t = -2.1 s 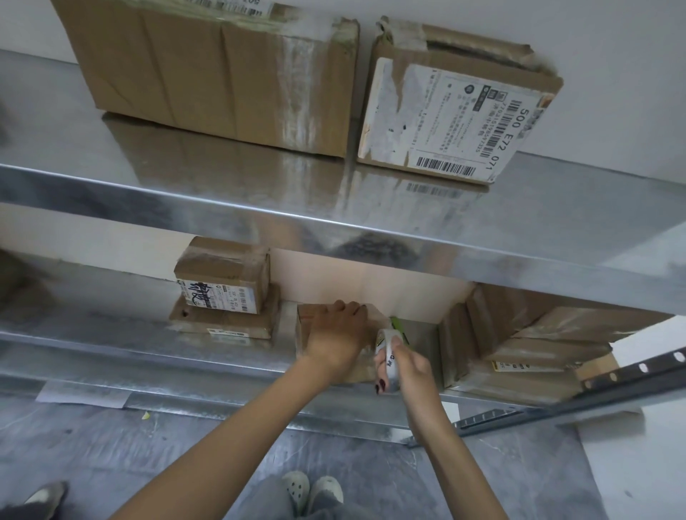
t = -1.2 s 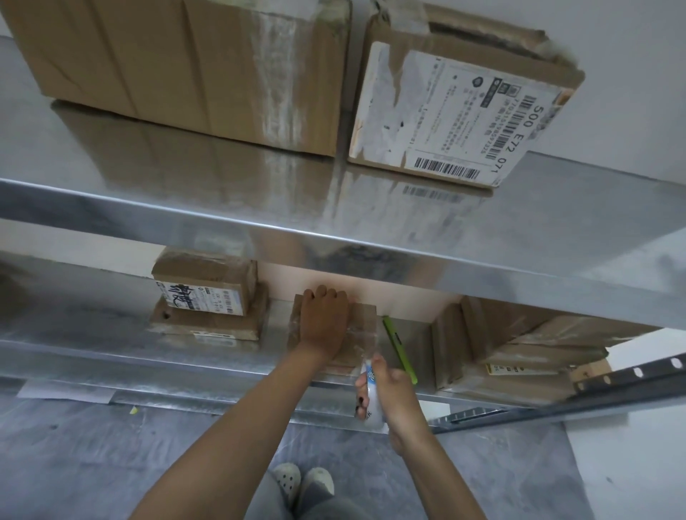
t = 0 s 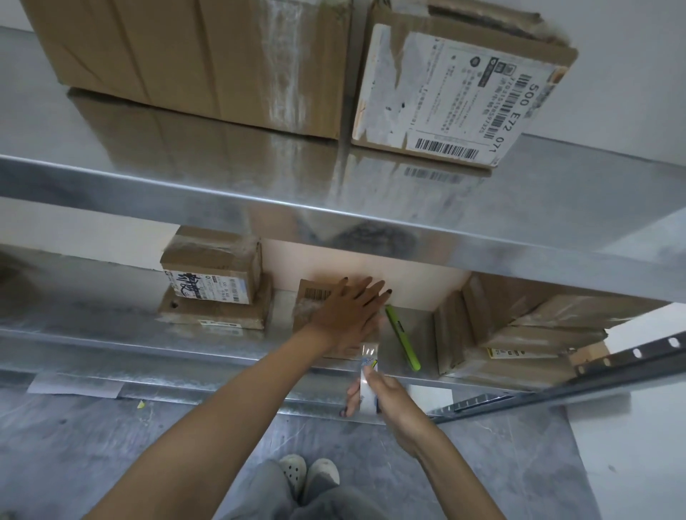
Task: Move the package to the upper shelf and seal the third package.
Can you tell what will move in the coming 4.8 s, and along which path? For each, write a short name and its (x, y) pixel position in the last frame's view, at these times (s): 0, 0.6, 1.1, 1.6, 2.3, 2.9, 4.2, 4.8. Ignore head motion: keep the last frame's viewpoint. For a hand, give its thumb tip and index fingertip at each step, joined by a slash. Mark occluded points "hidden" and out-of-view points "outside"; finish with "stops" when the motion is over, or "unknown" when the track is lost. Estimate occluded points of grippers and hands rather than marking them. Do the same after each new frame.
roll of clear tape: (368, 391) (377, 402) (371, 405) (365, 399) (367, 396) (364, 398) (362, 396) (360, 392)
green utility knife: (403, 338) (403, 338) (403, 338) (400, 331) (417, 334) (414, 324) (367, 336) (368, 330)
left hand: (379, 315)/(387, 290) (367, 345)/(367, 339) (370, 367)/(374, 370) (368, 362)/(371, 368) (377, 375)/(377, 364) stops
right hand: (366, 363)/(350, 391) (372, 369)/(362, 398) (369, 375)/(358, 403) (405, 333)/(406, 334) (417, 305)/(402, 317) (416, 313)/(410, 316) (359, 347)/(360, 317) (360, 331)/(359, 296)

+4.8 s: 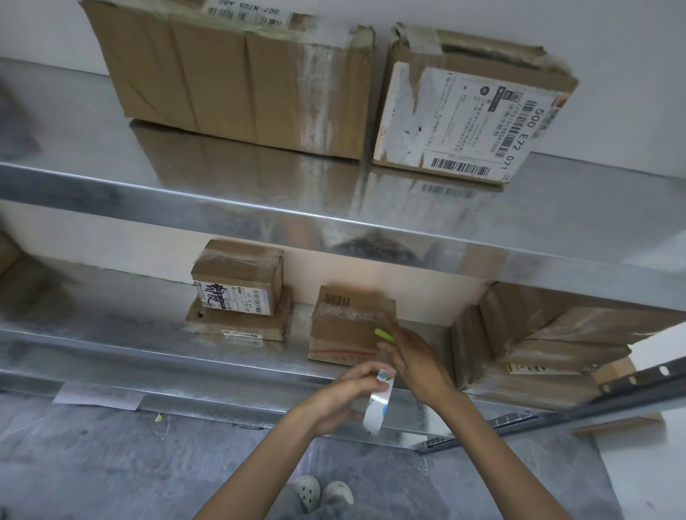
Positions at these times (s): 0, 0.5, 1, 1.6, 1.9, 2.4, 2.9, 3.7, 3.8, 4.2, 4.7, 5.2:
roll of clear tape: (378, 403) (379, 341) (368, 322) (376, 315) (375, 321) (387, 313) (392, 301) (429, 319) (432, 323) (427, 336) stops
green utility knife: (387, 338) (421, 307) (404, 327) (417, 334) (432, 341) stops
left hand: (390, 386)/(398, 375) (388, 321)/(400, 312) (375, 301)/(376, 290) (387, 286)/(389, 285) (379, 291)/(378, 292) (385, 299)/(379, 304) (366, 303)/(366, 308) (380, 281)/(378, 311) (370, 283)/(369, 300) (357, 319)/(355, 301) stops
right hand: (378, 343)/(376, 309) (422, 310)/(414, 318) (414, 332)/(409, 320) (387, 296)/(365, 302) (378, 306)/(366, 319) (375, 316)/(376, 309) (373, 316)/(377, 308) (425, 299)/(438, 337) (433, 299)/(440, 341) (411, 343)/(412, 339) (376, 394)/(384, 358) (382, 359)/(380, 303)

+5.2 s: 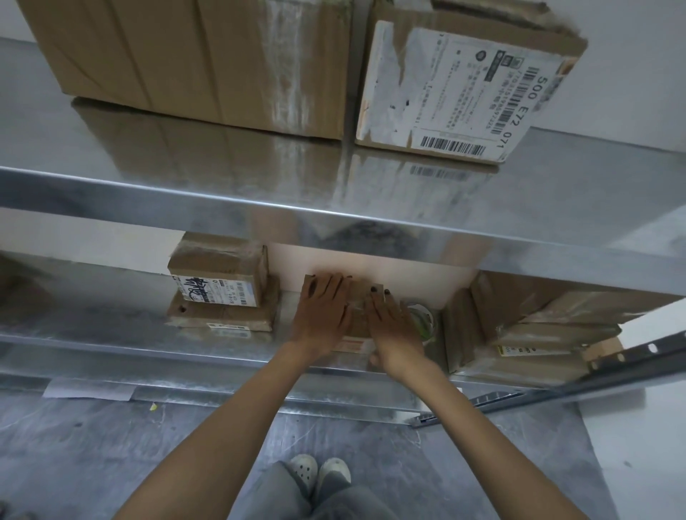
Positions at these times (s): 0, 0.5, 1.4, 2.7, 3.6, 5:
cardboard box with red printing: (344, 316) (339, 321) (334, 330) (333, 332) (339, 337) (354, 299)
left hand: (346, 306)/(344, 285) (348, 312)/(343, 289) (356, 346)/(344, 289) (337, 350)/(343, 286) (340, 365)/(347, 297) (321, 266)/(315, 262)
right hand: (373, 346)/(369, 290) (370, 339)/(372, 282) (378, 399)/(378, 341) (365, 385)/(368, 337) (362, 355)/(371, 317) (398, 299)/(400, 302)

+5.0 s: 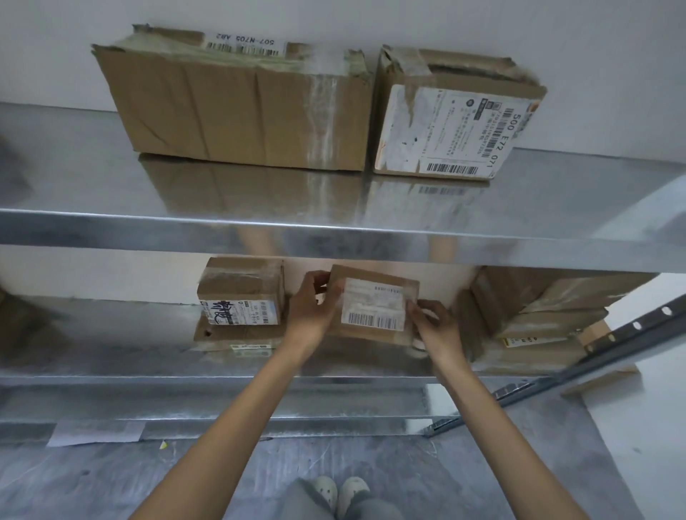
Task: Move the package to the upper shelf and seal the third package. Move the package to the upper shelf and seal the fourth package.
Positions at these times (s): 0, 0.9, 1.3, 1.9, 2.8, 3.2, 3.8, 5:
cardboard box with red printing: (371, 307) (529, 344) outside (594, 143) (585, 137) stops
small box with black-scribbled label: (241, 292) (241, 292) (241, 292) (241, 292) (241, 292) (241, 292) (241, 292) (352, 331)
left hand: (340, 279)/(332, 276) (539, 407)/(503, 323) outside (566, 147)/(566, 79) (591, 177)/(600, 151) (429, 234)/(434, 238) (184, 272)/(179, 255) (333, 321)/(306, 300)
right hand: (411, 303)/(412, 305) (664, 357)/(632, 356) outside outside outside (495, 223)/(473, 235) (306, 292)/(299, 286) (388, 332)/(388, 323)

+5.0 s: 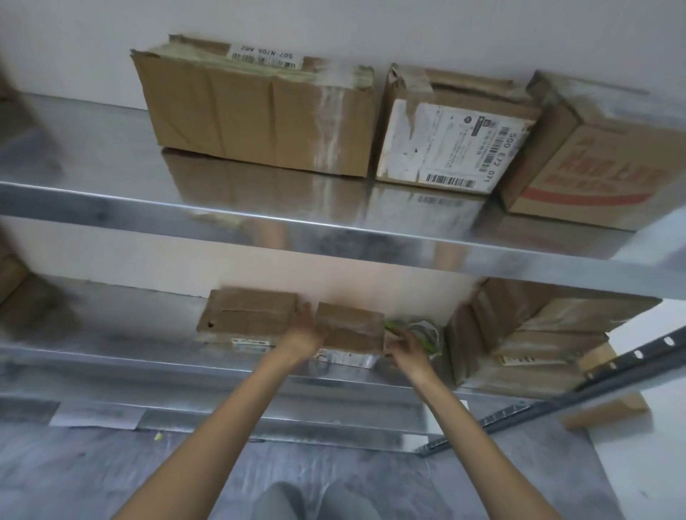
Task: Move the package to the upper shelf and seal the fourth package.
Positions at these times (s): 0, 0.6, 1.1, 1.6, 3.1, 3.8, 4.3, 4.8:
roll of clear tape: (423, 338) (423, 338) (421, 339) (418, 335) (376, 389) (371, 394) (371, 398) (380, 394)
left hand: (331, 324)/(307, 302) (308, 334)/(311, 324) (346, 357)/(346, 309) (359, 355)/(347, 307) (377, 293)/(380, 297) (372, 301)/(372, 304) (385, 357)/(366, 309) (385, 346)/(370, 315)
right hand: (384, 340)/(385, 331) (387, 337)/(383, 340) (410, 352)/(411, 345) (417, 338)/(415, 329) (378, 353)/(365, 391) (370, 353)/(363, 390) (373, 359)/(363, 393) (378, 364)/(364, 394)

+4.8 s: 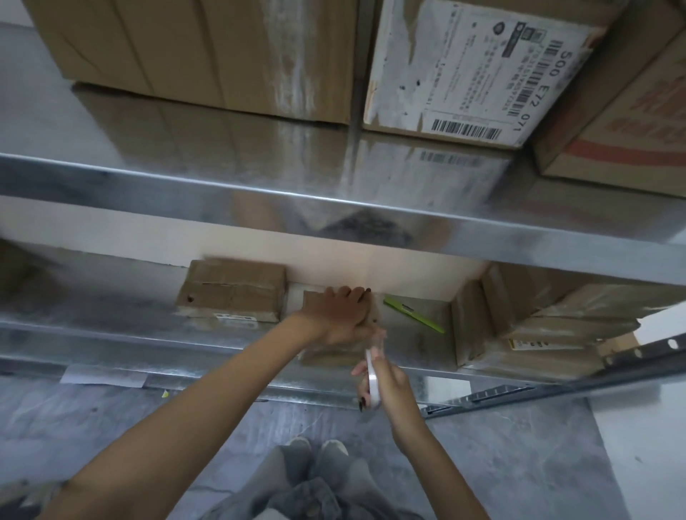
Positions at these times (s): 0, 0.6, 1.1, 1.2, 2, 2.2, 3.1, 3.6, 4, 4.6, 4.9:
roll of clear tape: (372, 378) (375, 371) (372, 362) (371, 361) (372, 362) (377, 352) (367, 359) (367, 379) (370, 379) (366, 377) (361, 377)
left hand: (380, 327)/(366, 291) (354, 299)/(363, 295) (375, 279)/(345, 303) (370, 279)/(352, 296) (345, 339)/(357, 284) (348, 321)/(356, 281) (350, 289)/(355, 274) (351, 290)/(358, 276) (346, 296)/(341, 302) (369, 295)/(358, 290) (373, 289)/(364, 293)
right hand: (371, 348)/(353, 381) (379, 347)/(362, 378) (374, 335)/(359, 368) (374, 329)/(358, 367) (370, 322)/(359, 364) (375, 308)/(358, 347) (375, 327)/(358, 364) (369, 346)/(361, 375) (369, 344)/(360, 373) (368, 343)/(359, 372) (363, 341)/(354, 371)

